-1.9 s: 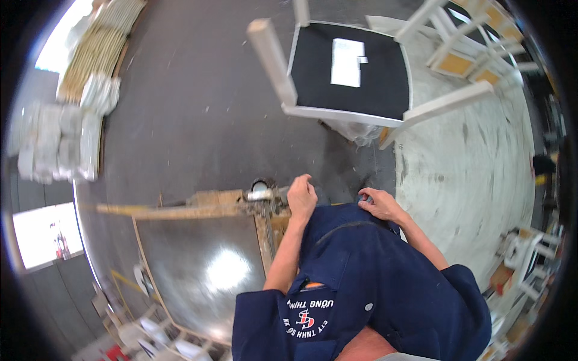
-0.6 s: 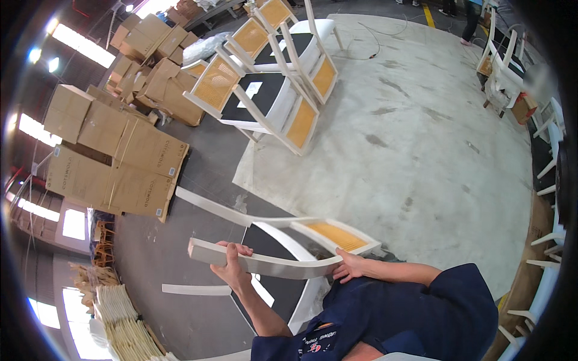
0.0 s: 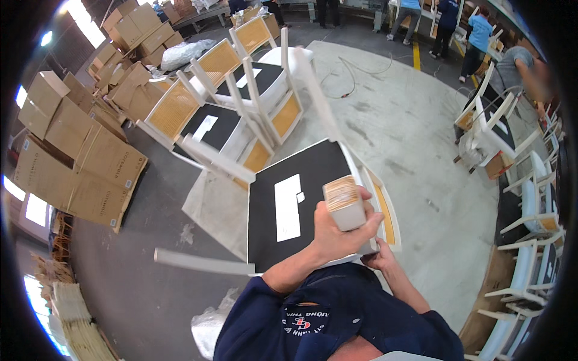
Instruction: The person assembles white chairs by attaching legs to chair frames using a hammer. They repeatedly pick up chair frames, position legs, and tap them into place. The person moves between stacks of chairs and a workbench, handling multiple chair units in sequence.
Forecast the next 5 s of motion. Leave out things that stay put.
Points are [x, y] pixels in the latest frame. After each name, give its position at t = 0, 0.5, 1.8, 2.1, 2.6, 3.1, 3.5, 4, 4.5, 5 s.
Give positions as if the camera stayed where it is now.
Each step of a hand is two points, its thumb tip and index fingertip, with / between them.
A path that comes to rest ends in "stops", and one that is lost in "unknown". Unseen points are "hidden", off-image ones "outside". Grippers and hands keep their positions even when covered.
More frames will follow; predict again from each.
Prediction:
white chair with cane back: [305, 206] [372, 101] [310, 35] [285, 46] [286, 45] [296, 49] stops
left hand: [376, 218]/[369, 195] [433, 101]/[435, 93] [334, 14]/[334, 11] [308, 34]/[308, 32] [305, 45]/[300, 41] [341, 74]/[343, 76] [404, 99]/[405, 102] [421, 152]/[420, 155] [453, 256]/[452, 260] [461, 224]/[457, 225]
right hand: [376, 236]/[363, 240] [394, 177]/[398, 174] [326, 43]/[325, 46] [303, 42]/[300, 46] [312, 52]/[311, 60] [397, 103]/[396, 107] [387, 165]/[386, 167] [378, 205]/[375, 206] [357, 263]/[355, 259] [408, 309]/[405, 307]

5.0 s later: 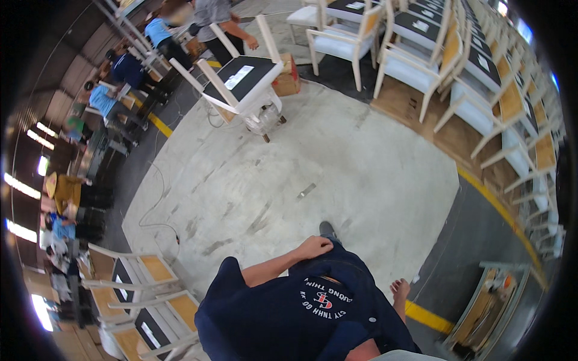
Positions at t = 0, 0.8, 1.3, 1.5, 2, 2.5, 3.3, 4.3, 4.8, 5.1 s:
white chair with cane back: [242, 83] [242, 83] [242, 83] [242, 83] [241, 82] [247, 73] [366, 137] [520, 235] hidden hidden
left hand: [331, 247]/[330, 247] [257, 174]/[263, 177] [233, 156]/[233, 155] [220, 148]/[222, 147] [201, 154]/[204, 155] [187, 81]/[201, 77] [236, 26]/[249, 6] unknown
right hand: [403, 278]/[400, 278] [262, 121]/[263, 124] [185, 103]/[187, 103] [177, 93]/[184, 91] [180, 76]/[185, 74] [236, 9]/[234, 15] [376, 82]/[392, 86] [499, 310]/[496, 307] [508, 338]/[507, 331] unknown

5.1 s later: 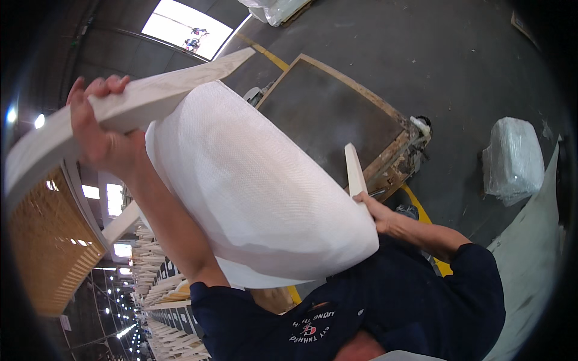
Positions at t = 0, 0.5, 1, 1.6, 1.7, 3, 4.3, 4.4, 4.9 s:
white chair with cane back: [253, 185] [255, 149] [254, 143] [266, 127] [270, 122] [270, 118] [245, 142] [243, 148] [234, 165]
left hand: [84, 103]/[87, 75] [186, 19]/[184, 23] [215, 35]/[211, 42] [194, 214]/[184, 212] [227, 214]/[217, 210] [232, 194]/[221, 192] [240, 202]/[233, 201] [236, 203]/[231, 203] [237, 208]/[232, 209]
right hand: [354, 198]/[344, 204] [331, 140]/[322, 156] [324, 125]/[319, 133] [321, 116]/[318, 95] [308, 107]/[308, 91] [310, 100]/[310, 87] [434, 174]/[442, 168] [435, 166]/[442, 161] [391, 160]/[394, 160]

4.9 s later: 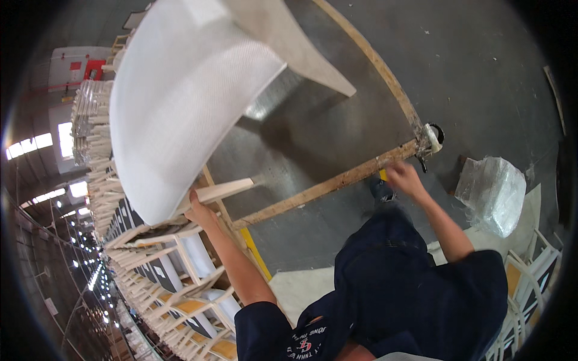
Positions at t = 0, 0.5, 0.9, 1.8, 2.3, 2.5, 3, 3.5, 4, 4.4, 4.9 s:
white chair with cane back: [190, 108] [150, 145] [143, 127] [139, 107] [140, 108] [141, 107] [142, 108] [176, 116] [159, 156] [153, 168] [162, 160]
left hand: [194, 191]/[188, 188] [197, 174]/[199, 172] [196, 149]/[197, 148] [196, 134]/[196, 134] [198, 130]/[198, 133] [200, 128]/[196, 136] [204, 123]/[203, 130] [196, 168]/[192, 172] [177, 170]/[167, 169] stops
right hand: [390, 168]/[392, 165] [329, 53]/[336, 45] [309, 29]/[314, 24] [299, 19]/[303, 14] [296, 17]/[303, 12] [296, 17]/[303, 10] [290, 14]/[296, 8] [317, 44]/[328, 36] [309, 58]/[314, 26] [292, 51]/[298, 14] [301, 49]/[310, 14]

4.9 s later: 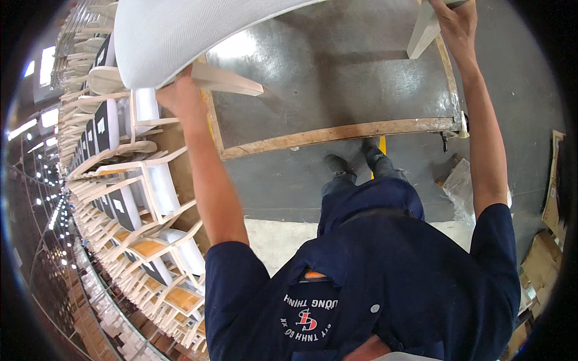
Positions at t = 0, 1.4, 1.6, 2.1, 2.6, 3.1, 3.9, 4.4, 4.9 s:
white chair with cane back: [185, 27] hidden hidden [324, 63] [406, 295] [500, 297] [519, 240] [522, 285] [526, 270]
left hand: [189, 56]/[169, 53] [206, 55]/[185, 54] [203, 75]/[187, 75] [162, 153]/[165, 136] [202, 234]/[169, 114] unknown

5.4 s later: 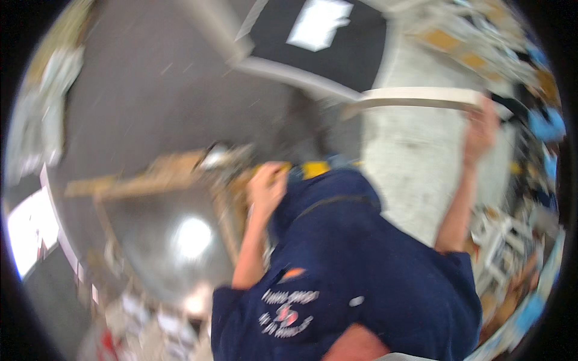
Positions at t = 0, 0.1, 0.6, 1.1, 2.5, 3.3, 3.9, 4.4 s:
white chair with cane back: [316, 41] [320, 46] [321, 39] [394, 44] [418, 55] [378, 33] [327, 30] [336, 24]
small white glue bottle: [215, 160] [215, 160] [216, 157] [296, 67] [485, 85] outside outside outside
left hand: [283, 172]/[282, 168] [279, 181]/[275, 175] [223, 161]/[220, 154] [295, 68]/[293, 59] [478, 94]/[484, 85] outside outside outside
right hand: [470, 109]/[480, 98] [477, 111]/[484, 104] [482, 106]/[476, 94] [472, 102]/[466, 94] [441, 105]/[446, 87] [432, 94]/[440, 84] [434, 92]/[441, 89] [432, 94]/[441, 90]

